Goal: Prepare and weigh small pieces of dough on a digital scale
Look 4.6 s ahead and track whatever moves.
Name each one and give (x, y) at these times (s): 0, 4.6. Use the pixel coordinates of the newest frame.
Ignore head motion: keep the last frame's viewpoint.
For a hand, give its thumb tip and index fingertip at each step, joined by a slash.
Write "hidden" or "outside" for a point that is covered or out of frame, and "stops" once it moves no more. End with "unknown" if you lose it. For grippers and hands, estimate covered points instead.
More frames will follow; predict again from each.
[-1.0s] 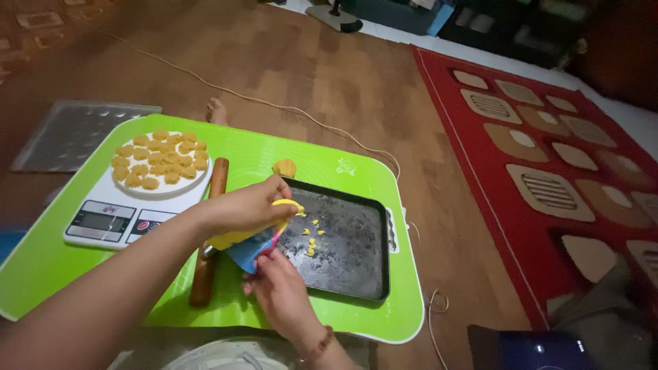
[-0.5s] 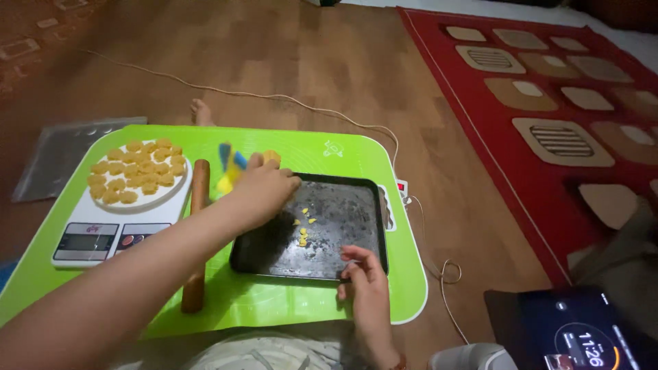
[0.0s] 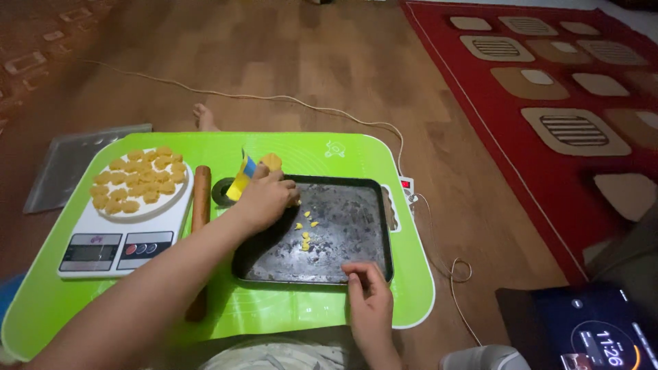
yellow and blue margarine packet: (243, 177) outside
left hand: (294, 199)/(287, 199) outside
right hand: (354, 275)/(344, 272) outside

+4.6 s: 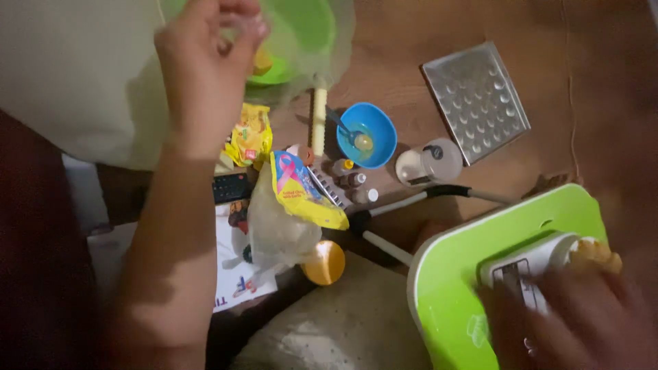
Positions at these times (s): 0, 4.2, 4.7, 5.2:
green plastic bowl with dough blocks: (283, 36) hidden outside outside
large clear plastic bag: (293, 57) outside hidden hidden

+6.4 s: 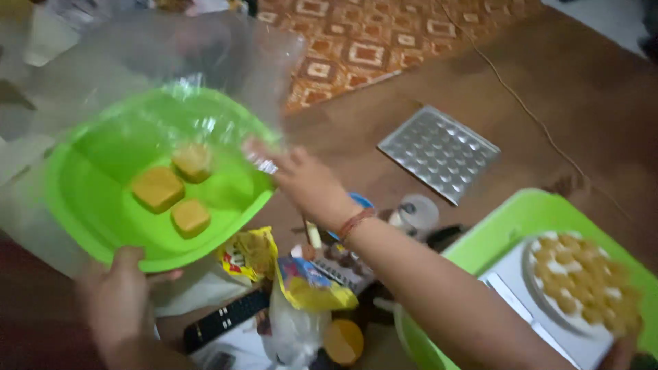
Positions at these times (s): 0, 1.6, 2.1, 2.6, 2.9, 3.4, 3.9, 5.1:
black baking tray: hidden hidden outside outside outside outside outside (360, 150)
green plastic bowl with dough blocks: (162, 180) (232, 140) hidden hidden hidden hidden hidden (236, 165)
large clear plastic bag: (180, 87) (269, 142) hidden hidden hidden hidden (306, 148) (306, 148)
left hand: (140, 252)/(143, 236) (148, 202)/(154, 191) unknown
right hand: (304, 209)/(257, 163) (351, 213)/(281, 189) unknown

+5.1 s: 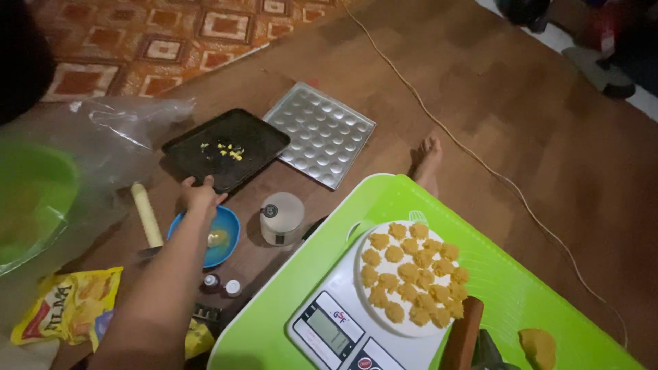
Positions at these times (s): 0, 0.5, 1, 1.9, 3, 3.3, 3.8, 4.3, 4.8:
black baking tray: (226, 150) (226, 154) (230, 163) stops
white digital kitchen scale: (382, 308) (382, 308) (382, 308) (373, 319) outside outside outside outside outside
left hand: (208, 176)/(189, 181) (222, 180)/(225, 183) (220, 195)/(218, 186) (311, 298)/(315, 285) outside outside outside stops

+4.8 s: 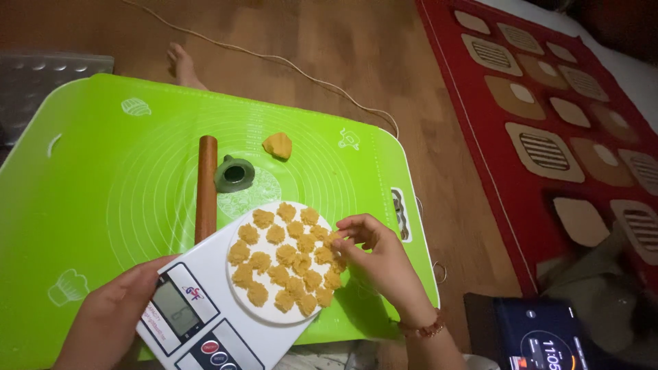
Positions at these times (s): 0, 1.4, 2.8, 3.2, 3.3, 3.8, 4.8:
white digital kitchen scale: (245, 293) (231, 277) (196, 237) (224, 256) (229, 270) (227, 291) (220, 293)
small yellow dough piece: (333, 241) (357, 141) stops
small yellow dough piece: (319, 233) (319, 233) (319, 233) (319, 233) (319, 233) (319, 233) (281, 213)
left hand: (153, 270)/(181, 263) (142, 273)/(164, 261) (130, 250)/(164, 250) (129, 254)/(159, 243) (126, 255)/(157, 243) (123, 259)/(158, 252) (117, 262)/(152, 255)
right hand: (336, 240)/(337, 230) (347, 176)/(345, 186) unknown

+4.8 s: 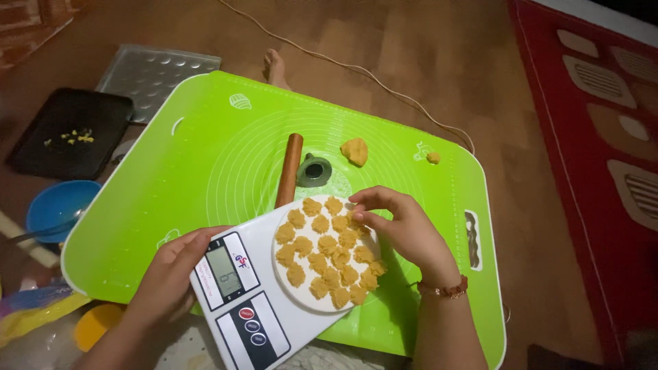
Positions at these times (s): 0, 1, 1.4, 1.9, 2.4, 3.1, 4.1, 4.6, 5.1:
small yellow dough piece: (356, 217) (437, 174) stops
small yellow dough piece: (361, 230) (361, 230) (361, 230) (358, 232) (359, 237) (365, 234) (439, 185) stops
right hand: (354, 213)/(351, 205) (447, 167)/(446, 167) (379, 225)/(369, 212) (365, 235)/(357, 225) (362, 238)/(360, 237) (361, 238)/(364, 230) (439, 181)/(449, 170) (416, 205)/(412, 194) (365, 257)/(362, 242)

